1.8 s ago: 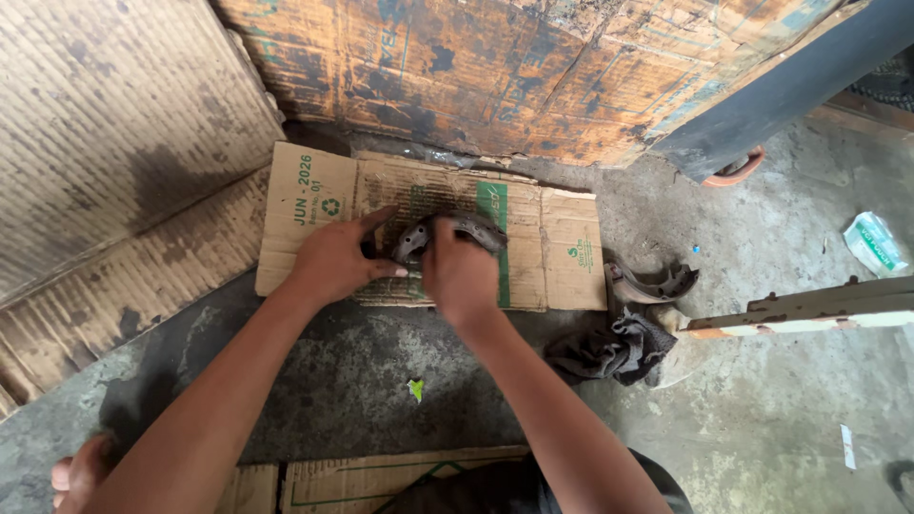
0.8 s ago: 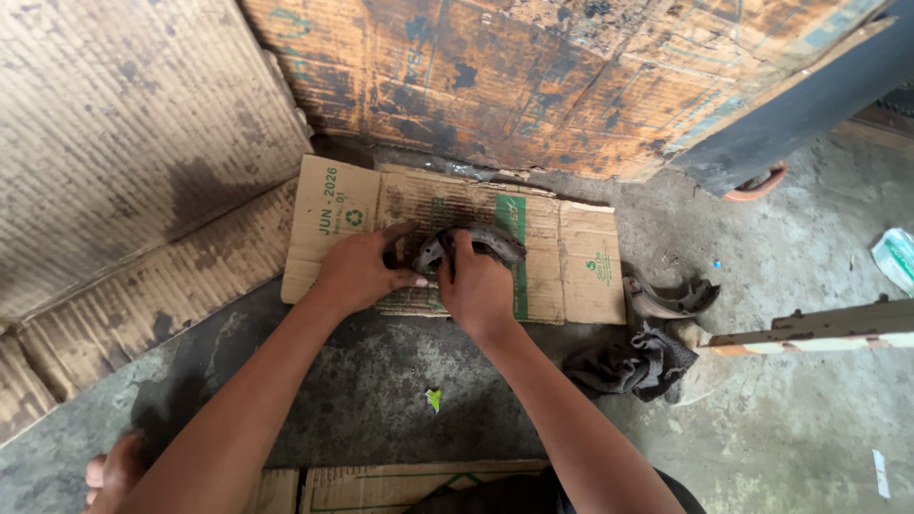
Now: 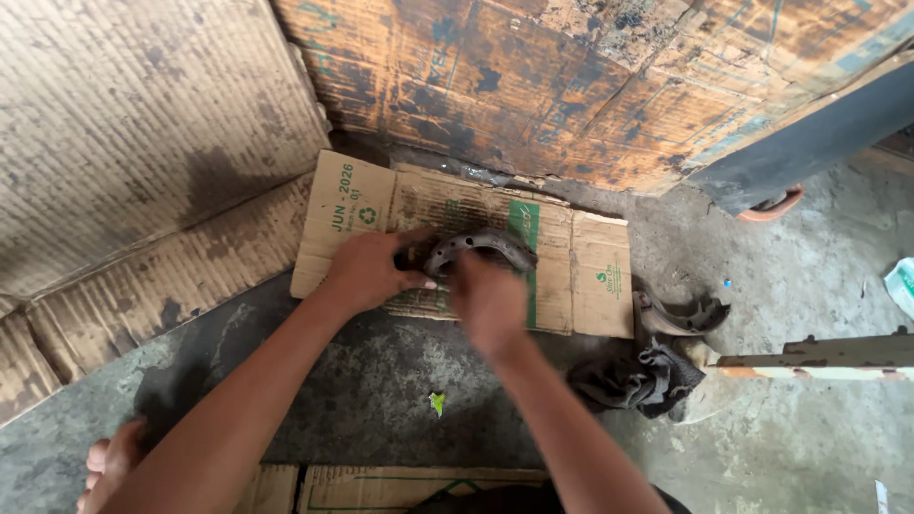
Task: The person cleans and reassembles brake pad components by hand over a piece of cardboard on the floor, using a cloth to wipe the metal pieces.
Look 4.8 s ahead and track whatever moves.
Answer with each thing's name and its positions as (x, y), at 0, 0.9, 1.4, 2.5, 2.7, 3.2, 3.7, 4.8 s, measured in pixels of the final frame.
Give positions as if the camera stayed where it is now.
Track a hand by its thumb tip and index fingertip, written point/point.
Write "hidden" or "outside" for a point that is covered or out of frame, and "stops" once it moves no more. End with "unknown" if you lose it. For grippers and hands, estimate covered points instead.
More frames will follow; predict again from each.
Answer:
curved metal brake shoe: (474, 241) (449, 245) (458, 238) (450, 242) (445, 245) stops
small dark scrubbing cloth: (480, 254) (479, 253) hidden (465, 243) (465, 249) (460, 250) (462, 251) (471, 242)
left hand: (428, 286)/(426, 227) (418, 282)/(423, 240) (418, 277)/(422, 238) (423, 267)/(424, 240) (424, 270)/(425, 240) (422, 271)/(423, 243) (418, 273)/(421, 247) (418, 280)/(423, 241)
right hand: (462, 274)/(468, 268) (461, 260)/(466, 248) (446, 273)/(444, 259) (454, 258)/(449, 238) (455, 249)/(457, 242) (452, 250)/(455, 241) (443, 253)/(444, 242) (448, 248)/(458, 242)

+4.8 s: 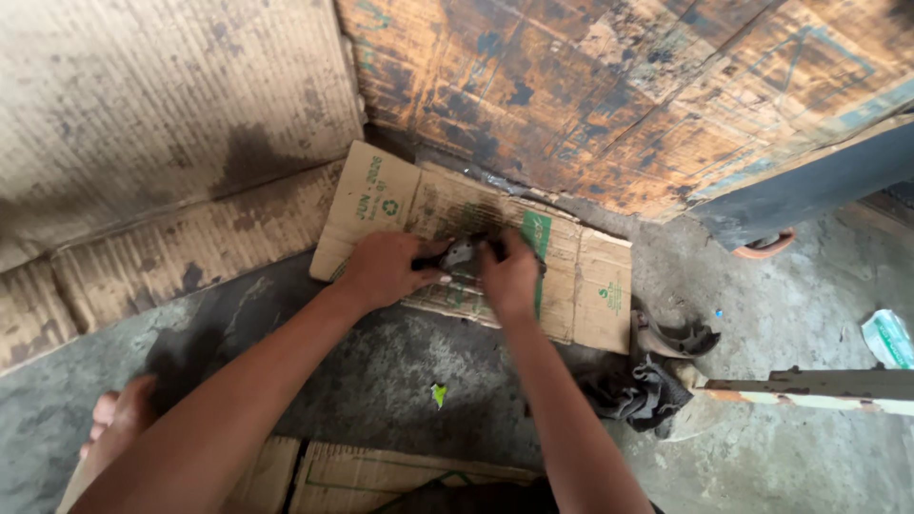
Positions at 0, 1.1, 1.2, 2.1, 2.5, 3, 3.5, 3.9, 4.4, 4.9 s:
curved metal brake shoe: (468, 250) (475, 246) (488, 244) (481, 248) (481, 246) (480, 249) (480, 248) (470, 256) stops
small dark scrubbing cloth: (496, 247) (480, 249) (464, 255) (499, 254) (476, 256) (476, 258) (475, 258) (489, 252) (498, 246) hidden
right hand: (474, 251)/(483, 246) (477, 246)/(484, 249) (463, 252)/(470, 251) (480, 253)/(490, 251) (465, 257)/(480, 269) (478, 252)/(485, 251) (474, 252)/(478, 245) (476, 260)/(480, 257) (480, 245)/(487, 250) (469, 266)/(470, 259)

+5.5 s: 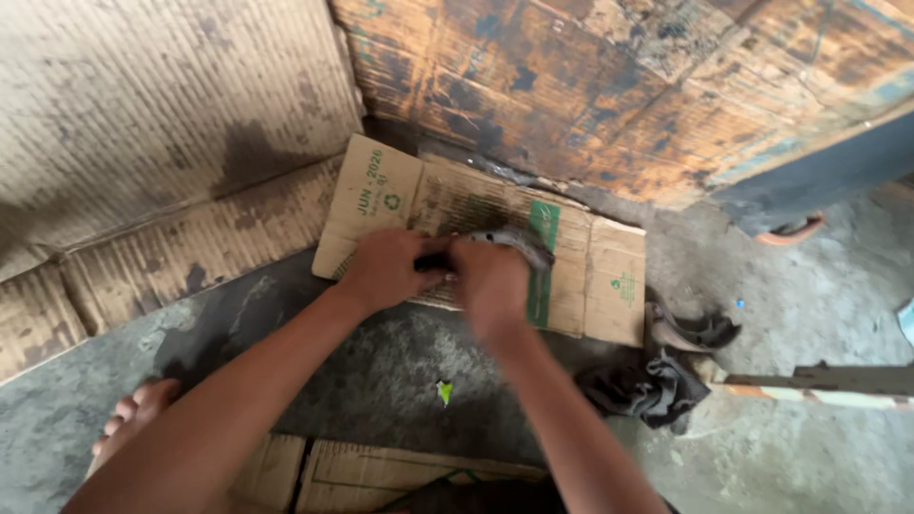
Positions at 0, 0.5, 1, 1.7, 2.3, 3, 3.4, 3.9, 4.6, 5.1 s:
curved metal brake shoe: (486, 238) (483, 237) (481, 239) (476, 238) (466, 245) (460, 248) (464, 246) (465, 247) (488, 239) (480, 239)
small dark scrubbing cloth: hidden hidden hidden hidden (496, 242) (487, 243) (493, 239) (486, 241) (468, 253) (464, 251)
right hand: (475, 261)/(474, 264) (482, 255)/(481, 252) (469, 260)/(465, 257) (459, 263)/(453, 255) (491, 237)/(499, 235) (473, 239)/(485, 243) (470, 241)/(477, 241) (467, 241)/(477, 244) (463, 247)/(474, 248) (461, 246)/(470, 236)

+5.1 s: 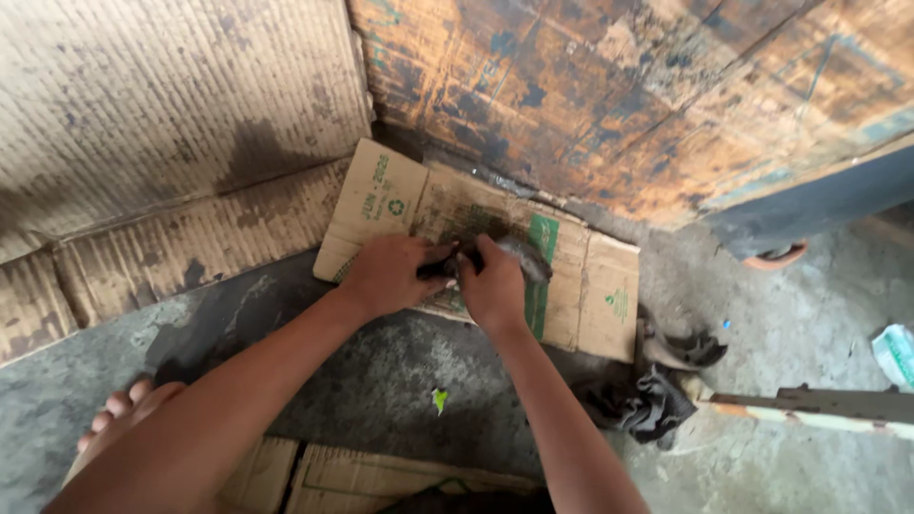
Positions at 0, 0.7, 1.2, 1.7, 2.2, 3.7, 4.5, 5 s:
curved metal brake shoe: (488, 247) (485, 245) (491, 243) (489, 241) (489, 243) (469, 254) (479, 244) (485, 244)
small dark scrubbing cloth: (471, 258) (471, 259) (463, 257) (464, 256) (467, 258) (497, 246) (478, 250) (472, 257)
right hand: (469, 253)/(479, 244) (477, 253)/(487, 263) (473, 253)/(481, 254) (468, 249)/(477, 251) (463, 249)/(470, 254) (477, 243)/(489, 249) (477, 247)/(486, 249) (467, 251)/(472, 257)

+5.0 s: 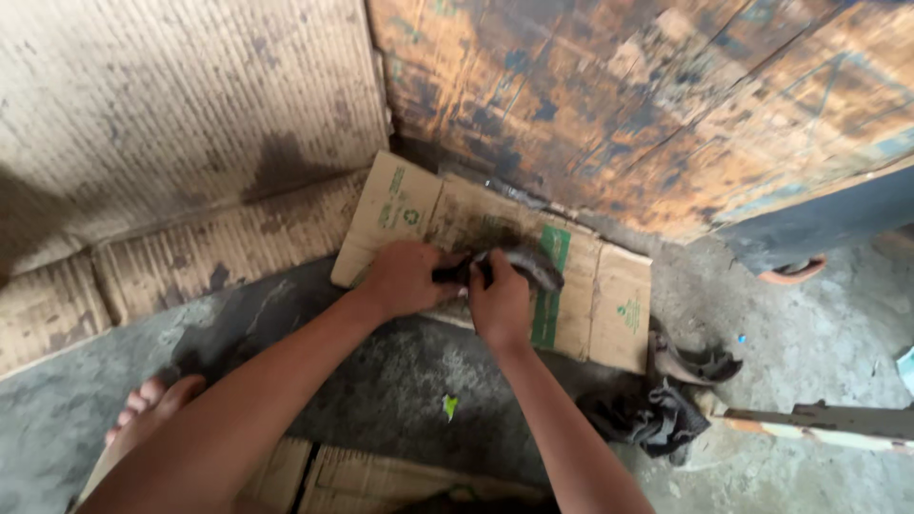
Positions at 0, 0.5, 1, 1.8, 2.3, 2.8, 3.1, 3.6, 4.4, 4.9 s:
curved metal brake shoe: (497, 258) (484, 267) (481, 267) (483, 267) (484, 270) (482, 273) (488, 265) (492, 264) (488, 263) (497, 262)
small dark scrubbing cloth: (484, 271) (504, 274) (498, 265) (502, 266) (500, 264) (497, 270) (500, 259) (490, 263) (554, 265) (474, 273)
right hand: (480, 265)/(485, 271) (491, 273)/(501, 260) (496, 264)/(497, 257) (497, 274)/(500, 268) (501, 271)/(497, 267) (504, 288)/(496, 277) (502, 276)/(502, 275) (507, 271)/(500, 255) (542, 264)/(548, 258) (482, 272)/(484, 263)

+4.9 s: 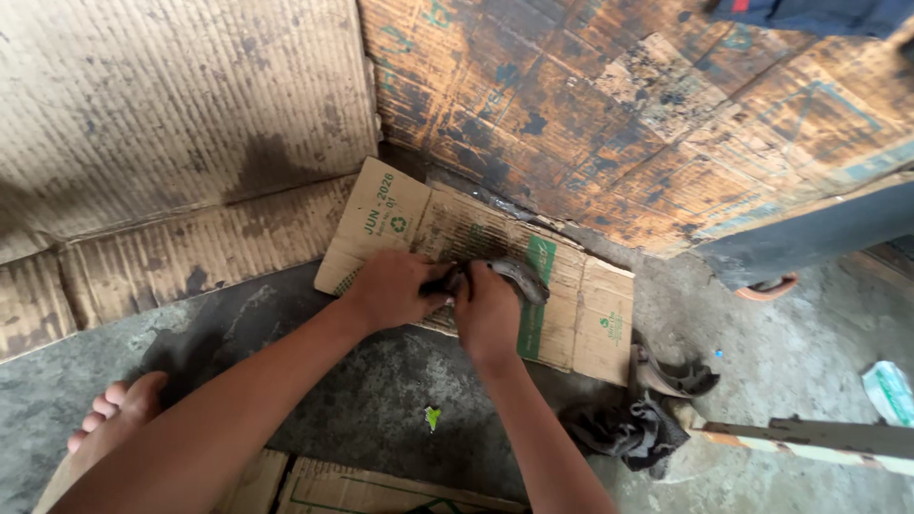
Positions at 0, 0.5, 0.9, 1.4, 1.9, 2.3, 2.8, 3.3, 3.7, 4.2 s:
small dark scrubbing cloth: (464, 278) (512, 269) (522, 273) (517, 275) (510, 278) (503, 274) (486, 271) (527, 286) (503, 276) (530, 279)
left hand: (447, 303)/(451, 265) (444, 303)/(441, 268) (447, 305)/(432, 282) (455, 308)/(455, 272) (448, 306)/(450, 272) (438, 299)/(451, 261) (449, 304)/(454, 268) (446, 307)/(452, 263) (456, 310)/(471, 266) (452, 311)/(465, 263)
right hand: (472, 278)/(474, 269) (501, 266)/(513, 270) (500, 270)/(513, 273) (511, 269)/(522, 269) (505, 276)/(509, 269) (489, 267)/(493, 265) (483, 270)/(488, 275) (518, 278)/(526, 284) (501, 274)/(510, 279) (518, 274)/(520, 267)

